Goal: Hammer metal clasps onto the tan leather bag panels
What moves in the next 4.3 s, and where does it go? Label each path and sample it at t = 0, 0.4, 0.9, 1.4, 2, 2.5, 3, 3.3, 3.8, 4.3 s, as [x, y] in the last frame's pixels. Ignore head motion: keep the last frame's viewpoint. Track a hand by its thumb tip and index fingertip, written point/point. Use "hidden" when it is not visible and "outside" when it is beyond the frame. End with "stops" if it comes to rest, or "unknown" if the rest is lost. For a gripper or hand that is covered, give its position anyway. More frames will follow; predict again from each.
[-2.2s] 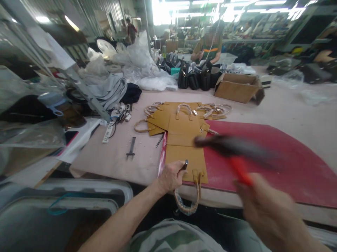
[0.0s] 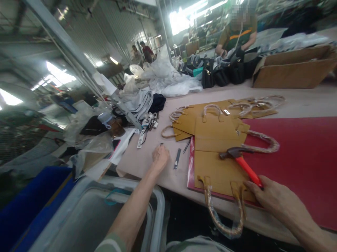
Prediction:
red-handled claw hammer: [255, 178] [252, 178] [252, 178] [252, 179] [253, 180] [253, 178] [289, 197] [290, 199] [291, 203] [334, 205]
thin round hole punch: [186, 146] [187, 148] [188, 151] [213, 172] [216, 175] [216, 174] [220, 178] stops
left hand: [167, 150]/[167, 149] [188, 145]/[187, 142] [187, 144]/[184, 144] [216, 172]/[213, 172] [217, 176]/[219, 177] [217, 178]/[221, 181] [218, 180]/[221, 183] [219, 181]/[222, 183] [218, 180]/[221, 183] [222, 182]/[223, 184]
right hand: [246, 179]/[253, 187] [248, 180]/[254, 186] [246, 181]/[254, 187] [246, 182]/[254, 187] [246, 182]/[254, 187] [247, 181]/[253, 189] [281, 202]/[298, 220] unknown

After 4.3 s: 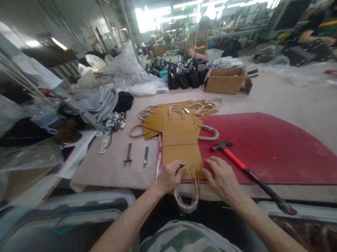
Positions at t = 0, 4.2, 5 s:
thin round hole punch: [182, 165] [150, 148] [150, 148]
tan leather bag panel with metal clasp: [156, 120] [156, 120] [176, 123]
left hand: [184, 168]/[185, 169] [135, 179]/[138, 174] [153, 158]/[155, 156]
right hand: [207, 168]/[207, 162] [189, 155]/[190, 154] [208, 121]/[208, 125]

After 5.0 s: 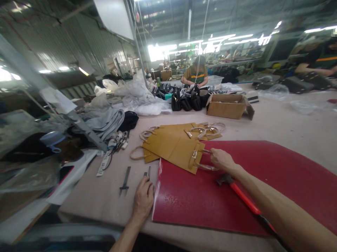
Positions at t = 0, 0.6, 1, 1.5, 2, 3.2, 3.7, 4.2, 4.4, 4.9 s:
two-pronged steel punch: [125, 181] [125, 181] [125, 181] [123, 175] [138, 182] [147, 185] [145, 186] [147, 182] stops
tan leather bag panel with metal clasp: [176, 149] [179, 173] [176, 168] [174, 170] [175, 169] [174, 168] [175, 168] [175, 169] [175, 168] [177, 169]
left hand: [150, 186]/[153, 183] [147, 185]/[150, 181] [132, 176]/[134, 173] [125, 183]/[124, 181] [145, 185]/[143, 182] [157, 193]/[157, 191] [156, 195]/[155, 193] [159, 189]/[158, 189] [158, 187]/[157, 187] [156, 190]/[156, 188]
right hand: [210, 149]/[210, 153] [206, 236]/[208, 248] [197, 220]/[199, 232] [191, 220]/[196, 232] [190, 226]/[191, 233] [184, 220]/[177, 225] [184, 227]/[177, 212] [166, 201]/[166, 223] [166, 202]/[164, 225] [167, 207]/[167, 228]

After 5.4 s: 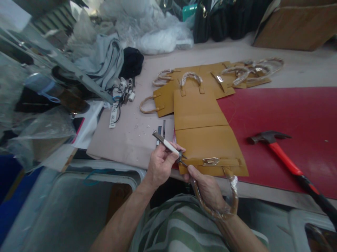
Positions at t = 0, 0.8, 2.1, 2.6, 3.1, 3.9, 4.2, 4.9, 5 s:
red-handled claw hammer: [291, 166] [291, 166] [290, 168] [269, 174] [239, 181] [288, 172] stops
two-pronged steel punch: [168, 145] [176, 149] [186, 156] [186, 156] [185, 161] [182, 172] [176, 142] [209, 141] [209, 141]
tan leather bag panel with metal clasp: [201, 126] [199, 130] [198, 129] [198, 129] [198, 129] [200, 130] [198, 133] [201, 131] [201, 130]
left hand: [179, 152]/[177, 148] [181, 158]/[184, 153] [186, 165]/[190, 162] [186, 165]/[189, 164] [186, 165]/[190, 164] [185, 169]/[190, 167] [190, 149]/[188, 146] [225, 150]/[218, 150] [224, 149]/[217, 149]
right hand: [190, 164]/[188, 180] [193, 178]/[185, 178] [295, 173]/[307, 187] unknown

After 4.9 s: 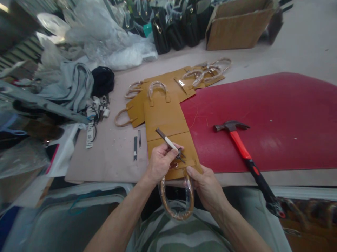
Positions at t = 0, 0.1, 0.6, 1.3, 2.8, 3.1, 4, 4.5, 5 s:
red-handled claw hammer: [245, 155] [245, 155] [245, 155] [245, 155] [245, 159] [244, 183] [230, 143] [235, 150] [235, 150]
two-pronged steel punch: [170, 143] [169, 142] [163, 141] [171, 147] [178, 160] [178, 159] [179, 160] [127, 142] [116, 151]
left hand: [181, 148]/[181, 148] [180, 148]/[180, 148] [175, 149]/[177, 148] [177, 155]/[181, 152] [182, 162]/[185, 160] [183, 162]/[186, 161] [182, 162]/[184, 162] [137, 141]/[141, 145] [139, 159]/[141, 156]
right hand: [186, 167]/[184, 167] [185, 166]/[183, 167] [180, 166]/[179, 168] [178, 175]/[179, 176] [240, 161]/[246, 174] [269, 223]/[277, 215] [223, 159]/[224, 159] [184, 176]/[185, 182] [185, 163]/[181, 165]

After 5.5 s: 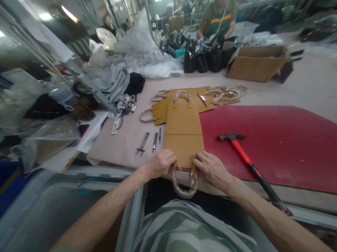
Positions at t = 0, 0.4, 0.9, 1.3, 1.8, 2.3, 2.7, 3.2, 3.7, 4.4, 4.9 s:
red-handled claw hammer: [247, 160] [247, 160] [247, 160] [247, 160] [247, 160] [247, 160] [247, 160] [247, 160] [247, 160] [247, 159] [252, 153]
flat steel chisel punch: [155, 142] [155, 142] [155, 142] [155, 142] [151, 140] [176, 147] [177, 152] [181, 154] [181, 154] [184, 154] [185, 155]
left hand: [173, 162]/[174, 165] [167, 168]/[175, 165] [172, 165]/[181, 160] [156, 145]/[153, 144] [156, 142]/[152, 143] [180, 150]/[177, 147] [180, 154]/[180, 152] [183, 157]/[185, 154] [183, 157]/[186, 155] stops
right hand: [196, 164]/[196, 167] [202, 169]/[194, 164] [207, 162]/[200, 156] [206, 161]/[200, 155] [206, 162]/[200, 156] [206, 162]/[200, 155] [206, 163]/[199, 156] [206, 162]/[200, 156] [206, 162]/[199, 156] [243, 160]/[245, 160] [244, 152]/[247, 164]

